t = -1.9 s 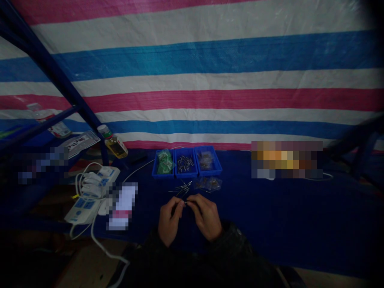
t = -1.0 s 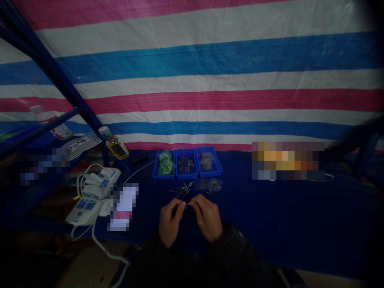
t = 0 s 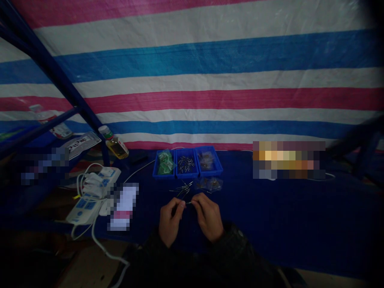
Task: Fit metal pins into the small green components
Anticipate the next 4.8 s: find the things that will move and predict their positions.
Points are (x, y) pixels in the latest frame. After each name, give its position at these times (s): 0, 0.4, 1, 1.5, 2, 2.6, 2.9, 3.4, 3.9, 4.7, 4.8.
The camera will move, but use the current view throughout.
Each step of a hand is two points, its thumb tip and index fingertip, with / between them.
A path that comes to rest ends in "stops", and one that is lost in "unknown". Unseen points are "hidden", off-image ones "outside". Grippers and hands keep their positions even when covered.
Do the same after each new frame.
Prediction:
left hand: (185, 202)/(185, 211) (184, 202)/(185, 211) (183, 202)/(184, 212) (184, 203)/(185, 212) (186, 204)/(187, 213) (178, 201)/(181, 207) (178, 201)/(181, 208) (178, 201)/(181, 207) (181, 201)/(183, 209) (178, 200)/(179, 201) (180, 201)/(180, 200)
right hand: (194, 202)/(190, 206) (194, 202)/(190, 205) (193, 203)/(189, 206) (193, 204)/(190, 207) (192, 205)/(188, 208) (195, 177)/(191, 179) (193, 179)/(189, 178) (193, 193)/(188, 196) (193, 194)/(187, 194) (193, 198)/(188, 201) (194, 201)/(188, 203)

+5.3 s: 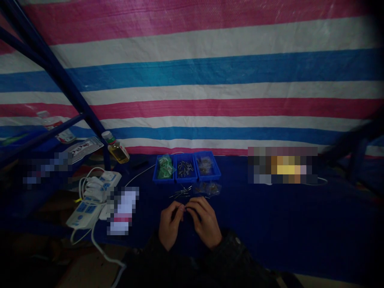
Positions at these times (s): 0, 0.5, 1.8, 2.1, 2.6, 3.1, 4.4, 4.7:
left hand: (184, 206)/(185, 216) (185, 207)/(185, 217) (184, 207)/(185, 217) (185, 207)/(185, 216) (185, 207)/(185, 217) (184, 206)/(185, 217) (170, 201)/(174, 206) (171, 201)/(174, 206)
right hand: (191, 208)/(185, 209) (190, 208)/(185, 210) (191, 209)/(187, 211) (192, 208)/(188, 212) (192, 208)/(188, 212) (191, 210)/(187, 210) (194, 179)/(192, 179) (191, 185)/(186, 185)

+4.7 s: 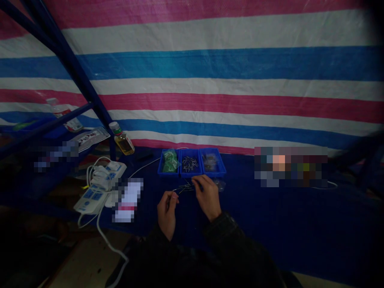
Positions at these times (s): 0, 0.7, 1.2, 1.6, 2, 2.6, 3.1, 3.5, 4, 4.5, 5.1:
left hand: (176, 194)/(178, 199) (177, 194)/(180, 200) (187, 198)/(187, 206) (191, 203)/(192, 208) (191, 202)/(192, 210) (189, 201)/(190, 210) stops
right hand: (196, 180)/(191, 179) (197, 192)/(193, 194) (196, 202)/(191, 204) (197, 201)/(192, 203) (196, 202)/(191, 205) (196, 202)/(192, 204) (196, 201)/(193, 205) (196, 203)/(192, 199) (196, 202)/(194, 202) stops

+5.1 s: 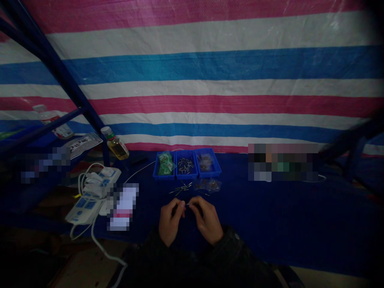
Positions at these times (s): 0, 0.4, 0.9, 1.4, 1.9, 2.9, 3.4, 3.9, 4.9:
left hand: (184, 202)/(184, 214) (184, 202)/(184, 214) (184, 202)/(184, 214) (184, 202)/(184, 214) (183, 202)/(184, 214) (183, 202)/(183, 214) (168, 198)/(172, 206) (169, 195)/(170, 190) (188, 204)/(188, 206)
right hand: (192, 206)/(189, 207) (192, 205)/(189, 206) (193, 203)/(190, 208) (192, 204)/(190, 208) (192, 205)/(189, 205) (192, 205)/(189, 208) (197, 184)/(194, 186) (193, 186)/(189, 186) (194, 202)/(189, 201)

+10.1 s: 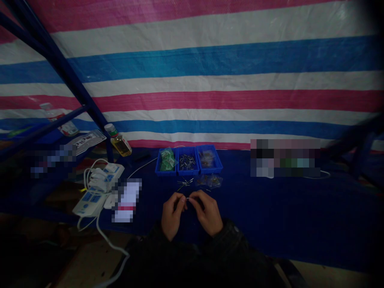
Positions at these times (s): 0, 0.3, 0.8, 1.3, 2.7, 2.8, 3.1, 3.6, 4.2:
thin metal pin: (188, 198) (188, 198) (188, 198) (188, 198) (196, 175) (194, 160) hidden hidden hidden
right hand: (192, 199)/(190, 201) (192, 198)/(190, 202) (192, 199)/(189, 202) (192, 199)/(189, 199) (200, 175)/(198, 177) (200, 163)/(198, 163) (212, 167)/(210, 166) (213, 180)/(216, 177) (226, 180)/(223, 181)

